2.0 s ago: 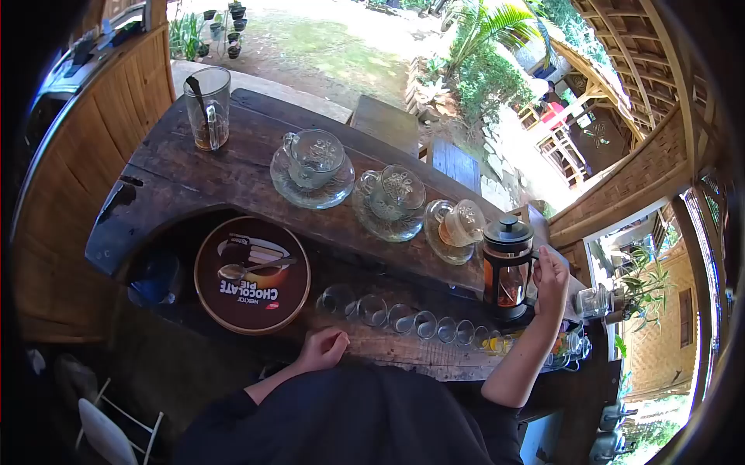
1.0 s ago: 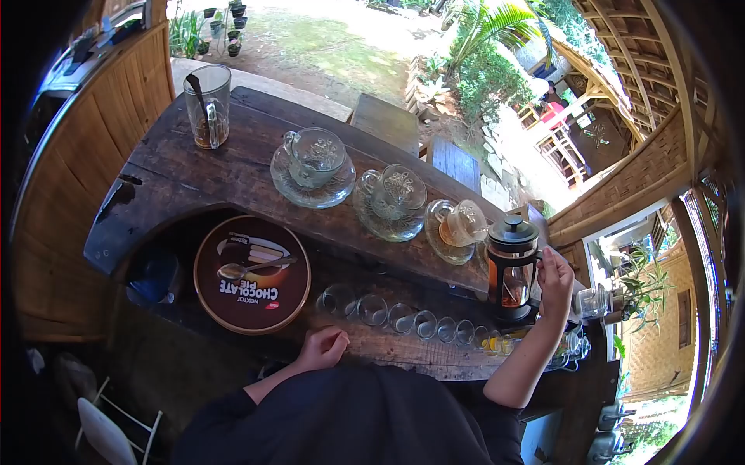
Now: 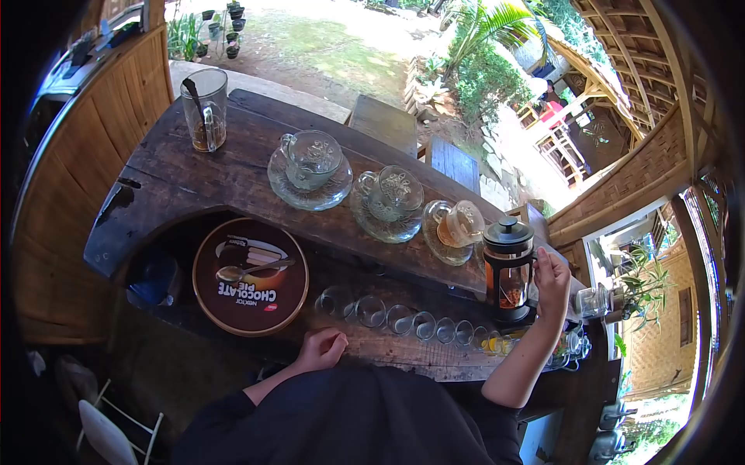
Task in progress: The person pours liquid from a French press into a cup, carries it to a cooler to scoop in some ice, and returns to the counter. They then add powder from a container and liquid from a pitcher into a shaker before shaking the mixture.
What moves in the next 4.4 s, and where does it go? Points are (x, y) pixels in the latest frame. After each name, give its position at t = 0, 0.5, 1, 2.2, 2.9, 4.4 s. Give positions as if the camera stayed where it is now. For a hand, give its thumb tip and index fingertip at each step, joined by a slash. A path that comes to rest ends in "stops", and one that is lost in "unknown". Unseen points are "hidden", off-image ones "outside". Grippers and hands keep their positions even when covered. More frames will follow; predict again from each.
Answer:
glass French press with black frame: (506, 269) (505, 268) (506, 259) (450, 230) (449, 233) (444, 227)
left hand: (343, 338)/(345, 343) (343, 338)/(345, 343) (347, 343)/(346, 347) (288, 354)/(294, 352) (246, 348)/(244, 347) (243, 340)/(238, 341)

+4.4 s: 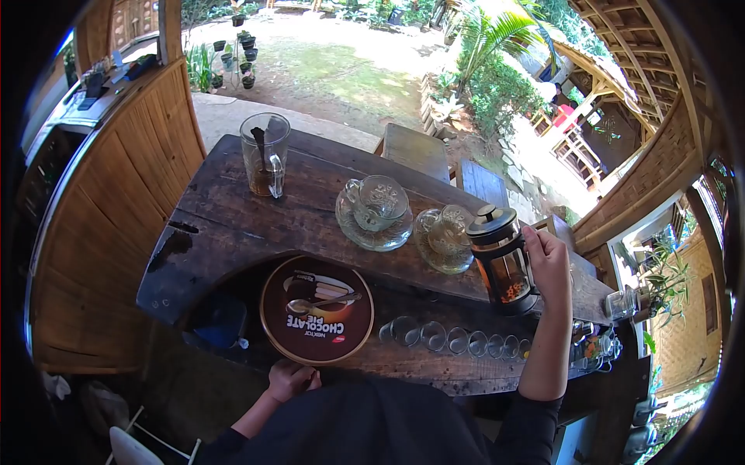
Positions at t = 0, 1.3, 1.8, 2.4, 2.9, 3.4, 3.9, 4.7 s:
glass French press with black frame: (503, 259) (502, 261) (502, 261) (501, 263) (501, 264) (499, 260) (484, 243) (435, 228)
right hand: (527, 229)/(528, 252) (526, 230)/(526, 251) (525, 229)/(525, 253) (525, 231)/(528, 255) (526, 232)/(527, 256) (531, 233)/(528, 257) (535, 205)/(526, 234) (454, 172)/(462, 206)

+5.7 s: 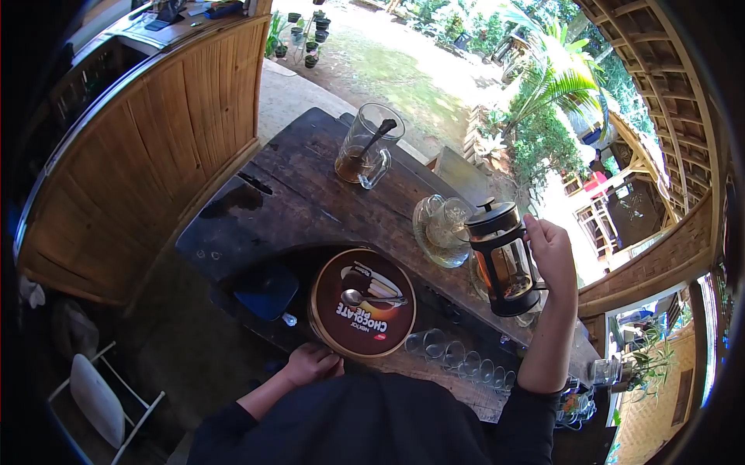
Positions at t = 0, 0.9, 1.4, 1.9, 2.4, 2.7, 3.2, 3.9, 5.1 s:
glass French press with black frame: (502, 258) (502, 260) (504, 261) (505, 262) (502, 262) (504, 261) (504, 261) (504, 262) (598, 341)
right hand: (528, 215)/(526, 242) (527, 216)/(527, 243) (528, 217)/(526, 244) (527, 221)/(527, 247) (522, 222)/(524, 248) (523, 221)/(524, 247) (523, 221)/(527, 248) (523, 221)/(527, 248) (592, 348)/(579, 353)

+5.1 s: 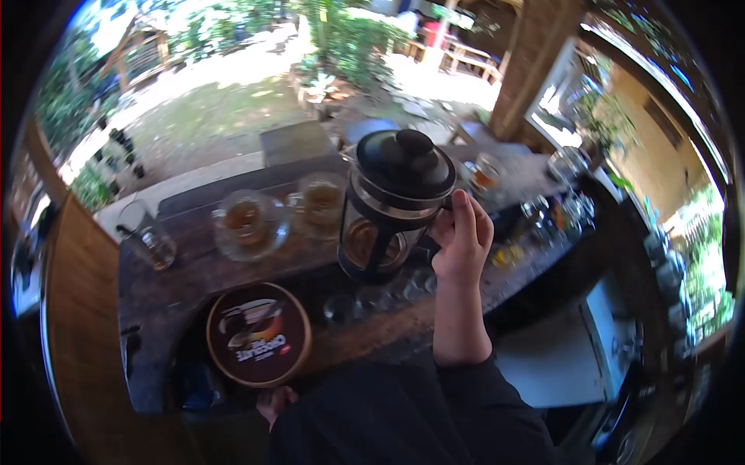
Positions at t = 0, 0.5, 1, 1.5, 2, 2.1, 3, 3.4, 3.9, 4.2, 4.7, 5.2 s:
glass French press with black frame: (390, 207) (582, 240) (577, 249) (565, 228) (566, 217) (564, 215) (553, 223) (553, 223) (553, 223) (553, 223) hidden hidden
left hand: (288, 390)/(287, 395) (296, 384)/(300, 387) (413, 361)/(418, 367) (454, 354)/(456, 362) (457, 345)/(460, 352) (459, 347)/(461, 354) (434, 372)/(431, 373) (342, 398)/(343, 394) (246, 324)/(239, 311) (226, 243)/(215, 246) (235, 245)/(225, 229) (230, 254)/(218, 241)
right hand: (460, 192)/(447, 211) (602, 253)/(593, 257) (576, 261)/(572, 269) (562, 240)/(557, 244) (559, 225)/(555, 228) (558, 224)/(554, 226) (538, 240)/(546, 238) (553, 222)/(568, 219) (286, 279)/(295, 202) (238, 245)/(264, 191) (245, 249)/(269, 200) (234, 252)/(257, 195)

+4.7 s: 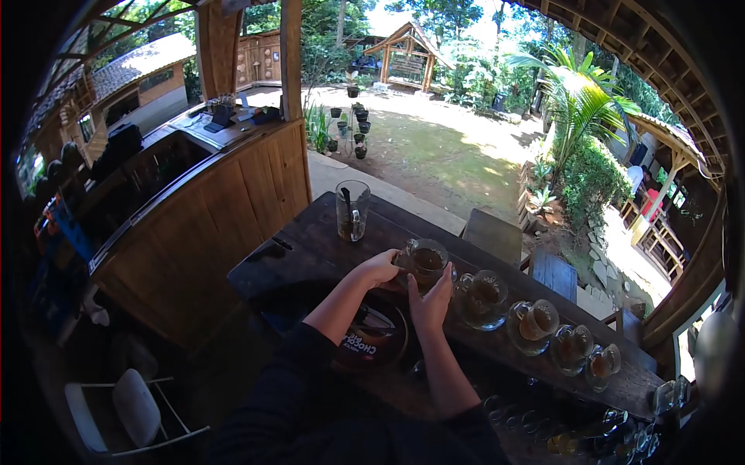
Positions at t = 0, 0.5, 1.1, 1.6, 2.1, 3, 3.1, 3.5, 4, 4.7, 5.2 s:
glass teacup with saucer: (424, 264) (417, 265) (363, 287) (233, 356) (140, 399) (77, 340) (74, 336) (59, 320) (48, 299) (55, 285) (55, 288)
left hand: (406, 271)/(407, 255) (399, 273)/(397, 259) (342, 307)/(336, 289) (214, 382)/(203, 356) (137, 418)/(128, 399) (81, 358)/(79, 356) (77, 352)/(76, 352) (62, 335)/(62, 336) (52, 314)/(51, 314) (61, 301)/(59, 304) (63, 306)/(60, 308)
right hand: (412, 279)/(453, 264) (404, 275)/(447, 255) (352, 308)/(384, 271) (225, 386)/(230, 331) (144, 419)/(124, 371) (83, 350)/(72, 322) (78, 344)/(69, 319) (63, 327)/(57, 306) (50, 303)/(47, 289) (57, 286)/(54, 281) (57, 289)/(54, 286)

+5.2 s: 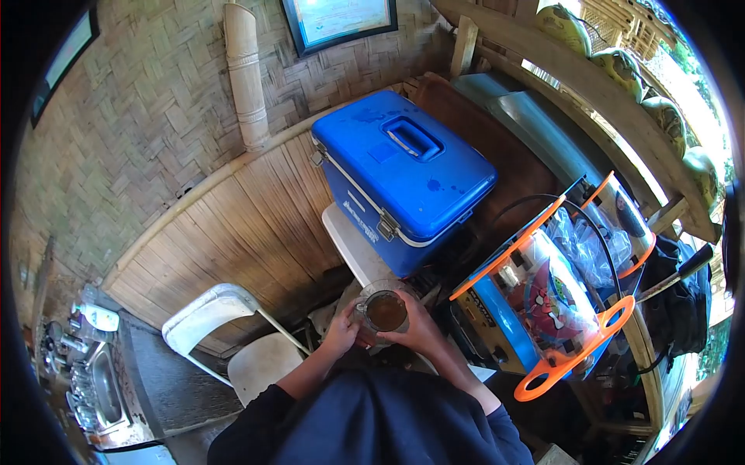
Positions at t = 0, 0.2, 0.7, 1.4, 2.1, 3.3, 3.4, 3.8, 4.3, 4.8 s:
glass teacup with saucer: (385, 310) (385, 309) (362, 293) (353, 265) (375, 260) stops
blue cooler lid: (404, 158) (404, 158) (404, 158) (404, 158) (404, 158) (395, 133) (397, 135) (400, 112) (438, 83) (447, 86)
left hand: (361, 321)/(359, 298) (361, 318)/(362, 297) (344, 302)/(346, 284) (336, 269)/(340, 255) (355, 265)/(358, 251) (312, 138)/(306, 125) (320, 133)/(317, 123) (316, 99)/(317, 84) (352, 43)/(353, 40) (363, 57)/(377, 60)
right hand: (381, 335)/(398, 290) (380, 332)/(397, 290) (359, 310)/(380, 279) (393, 267)/(396, 261) (394, 289)/(396, 285) (431, 201)/(468, 197) (434, 202)/(468, 197) (457, 171)/(498, 167) (446, 169)/(448, 168) (419, 154)/(425, 163)

